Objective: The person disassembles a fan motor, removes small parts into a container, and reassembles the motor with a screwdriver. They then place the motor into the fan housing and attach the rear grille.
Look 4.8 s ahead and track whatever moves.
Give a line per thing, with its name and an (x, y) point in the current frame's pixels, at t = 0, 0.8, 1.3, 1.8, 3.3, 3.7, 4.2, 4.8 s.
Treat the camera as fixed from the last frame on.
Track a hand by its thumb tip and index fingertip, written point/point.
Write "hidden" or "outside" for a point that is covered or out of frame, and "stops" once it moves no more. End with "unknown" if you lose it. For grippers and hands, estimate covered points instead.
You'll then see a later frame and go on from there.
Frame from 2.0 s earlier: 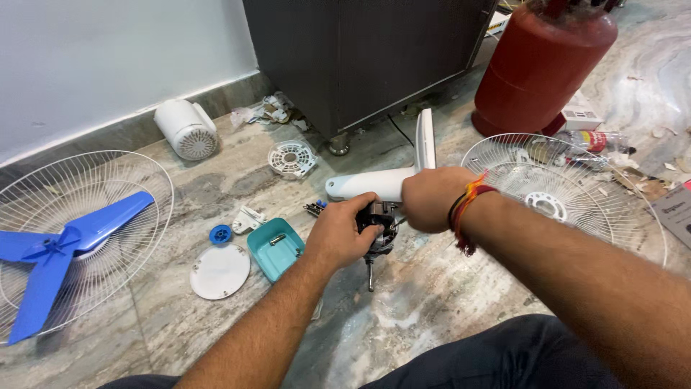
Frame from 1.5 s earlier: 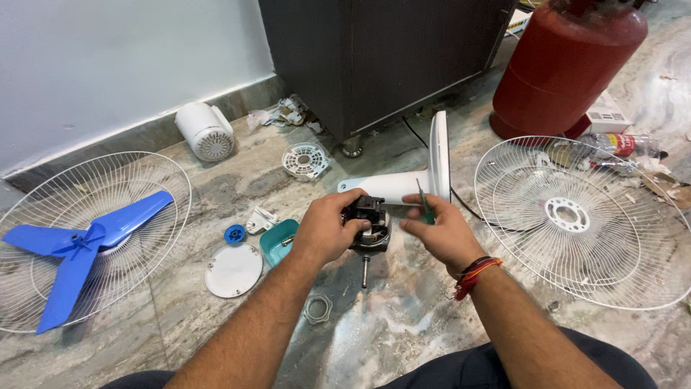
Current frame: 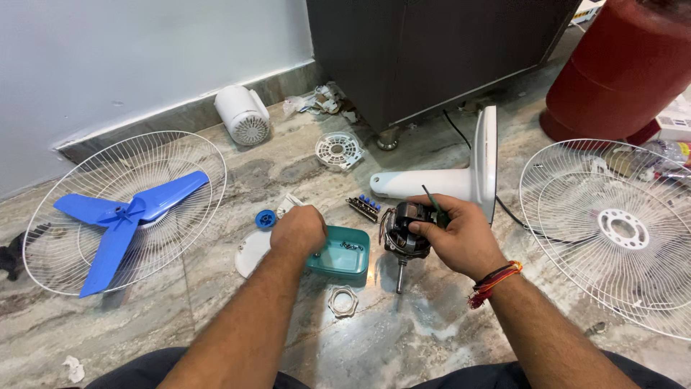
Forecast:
green-handled screwdriver: (436, 207) (432, 210) (427, 207) (429, 208) (452, 199) (450, 199) (452, 204) (442, 203)
left hand: (318, 237)/(322, 233) (318, 238)/(321, 236) (356, 184)/(355, 180) (411, 204)/(416, 201) (407, 220)/(412, 194) (407, 221)/(412, 194) (409, 228)/(414, 197) (407, 224)/(410, 193)
right hand: (414, 228)/(408, 205) (410, 232)/(403, 207) (398, 231)/(406, 211) (410, 212)/(412, 189) (430, 212)/(428, 213) (428, 213)/(429, 215) (436, 221)/(434, 219) (426, 216)/(428, 213)

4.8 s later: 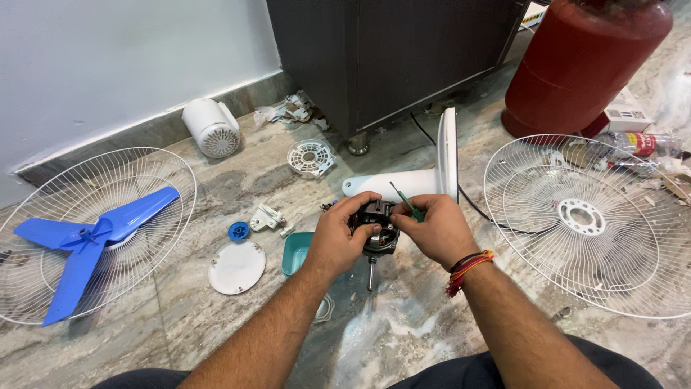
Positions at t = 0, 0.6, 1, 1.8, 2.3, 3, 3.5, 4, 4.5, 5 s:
green-handled screwdriver: (410, 206) (411, 203) (414, 201) (415, 199) (436, 192) (420, 185) (411, 188) (400, 194) stops
right hand: (395, 220)/(397, 217) (398, 213)/(399, 218) (397, 212)/(402, 218) (400, 205)/(401, 213) (427, 196)/(432, 193) (413, 188)/(420, 169) (410, 190)/(399, 152) (412, 188)/(387, 165) (395, 187)/(383, 171) (397, 183)/(391, 169)

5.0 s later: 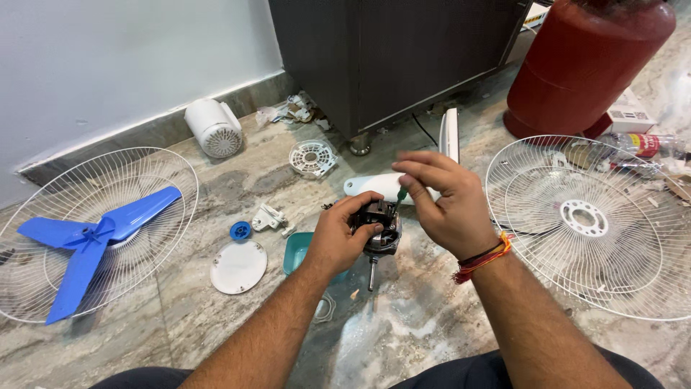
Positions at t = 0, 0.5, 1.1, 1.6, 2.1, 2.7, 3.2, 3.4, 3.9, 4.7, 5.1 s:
green-handled screwdriver: (402, 194) (398, 199) (403, 187) (402, 193) (400, 198) (400, 198) (404, 192) (401, 197) (401, 186) (402, 190) (412, 205)
right hand: (399, 182)/(393, 167) (397, 190)/(385, 182) (397, 189)/(394, 176) (408, 189)/(388, 166) (401, 189)/(388, 173) (400, 187)/(383, 170) (399, 194)/(388, 168) (402, 187)/(388, 167) (408, 193)/(385, 158) (395, 191)/(399, 176) (421, 208)/(421, 199)

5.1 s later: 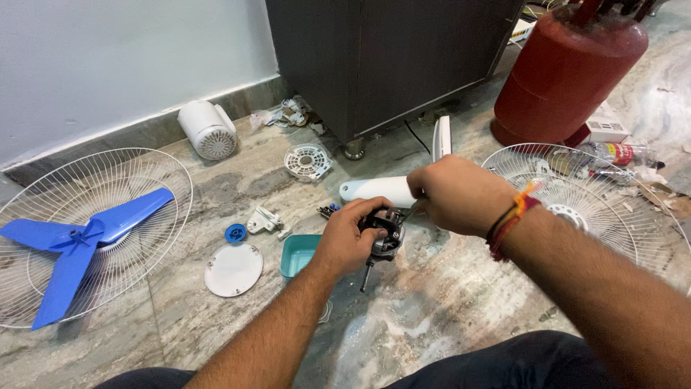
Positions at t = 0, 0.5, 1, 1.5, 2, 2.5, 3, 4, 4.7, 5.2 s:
black and metal fan motor: (384, 234) (381, 235) (379, 238) (363, 225) (383, 232) (388, 233) (377, 252) (373, 254) (364, 256) (383, 276)
green-handled screwdriver: (416, 205) (427, 216) (437, 226) (445, 234) (420, 235) (441, 220) (434, 227) hidden hidden (423, 295)
left hand: (381, 234)/(388, 207) (377, 234)/(383, 205) (376, 237)/(386, 209) (363, 221)/(359, 196) (377, 221)/(361, 215) (362, 242)/(357, 217) (333, 278)/(330, 248) (299, 256)/(296, 230) (307, 260)/(302, 235) (306, 295)/(302, 267)
right hand: (425, 209)/(425, 200) (421, 206)/(422, 202) (422, 209)/(428, 205) (439, 216)/(432, 227) (407, 248)/(416, 262) (423, 233)/(420, 241) (417, 234)/(418, 242) (419, 251)/(428, 249) (375, 258)/(389, 215) (370, 212)/(388, 181)

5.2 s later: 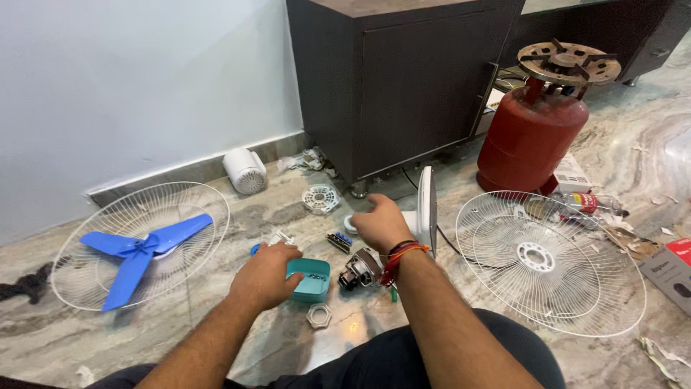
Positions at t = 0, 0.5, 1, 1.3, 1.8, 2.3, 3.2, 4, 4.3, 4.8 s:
black and metal fan motor: (361, 270) (344, 278) (338, 254) (343, 248) (338, 253) (331, 248) (331, 236) (332, 233) (332, 233) (341, 228)
white cylindrical motor housing: (245, 171) (245, 171) (245, 171) (245, 171) (245, 171) (245, 171) (245, 171) (255, 157) (267, 165) (290, 196)
left hand: (300, 279)/(299, 259) (277, 291)/(281, 261) (289, 293)/(297, 245) (289, 283)/(288, 237) (266, 243)/(268, 227) (272, 246)/(277, 231) (300, 190)/(297, 175) (260, 173)/(232, 154) (267, 187)/(240, 160) (279, 214)/(279, 173)
right hand: (353, 220)/(370, 199) (348, 295)/(336, 248) (340, 270)/(353, 231) (345, 266)/(363, 226) (342, 279)/(346, 237) (335, 270)/(337, 226) (333, 257)/(339, 220) (329, 251)/(338, 216) (332, 253)/(339, 219) (343, 252)/(357, 223)

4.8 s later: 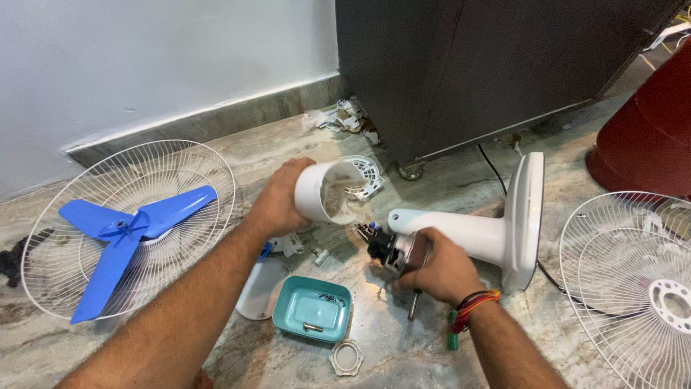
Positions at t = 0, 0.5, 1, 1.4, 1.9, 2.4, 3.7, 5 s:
black and metal fan motor: (401, 251) (403, 261) (405, 269) (405, 272) (393, 259) (381, 212) (353, 234) (353, 222)
white cylindrical motor housing: (327, 192) (358, 246) (360, 259) (352, 266) (358, 269) (360, 231) (359, 234) (355, 228)
left hand: (312, 223)/(313, 164) (331, 268)/(352, 209) (331, 300)/(352, 224) (326, 302)/(338, 222) (331, 301)/(358, 241) (335, 270)/(343, 219) (365, 279)/(346, 208) (366, 265)/(341, 203)
right hand: (402, 286)/(421, 238) (412, 275)/(414, 270) (406, 289)/(420, 258) (403, 298)/(394, 239) (400, 275)/(391, 246) (410, 250)/(396, 266) (397, 250)/(394, 273) (396, 248)/(396, 217)

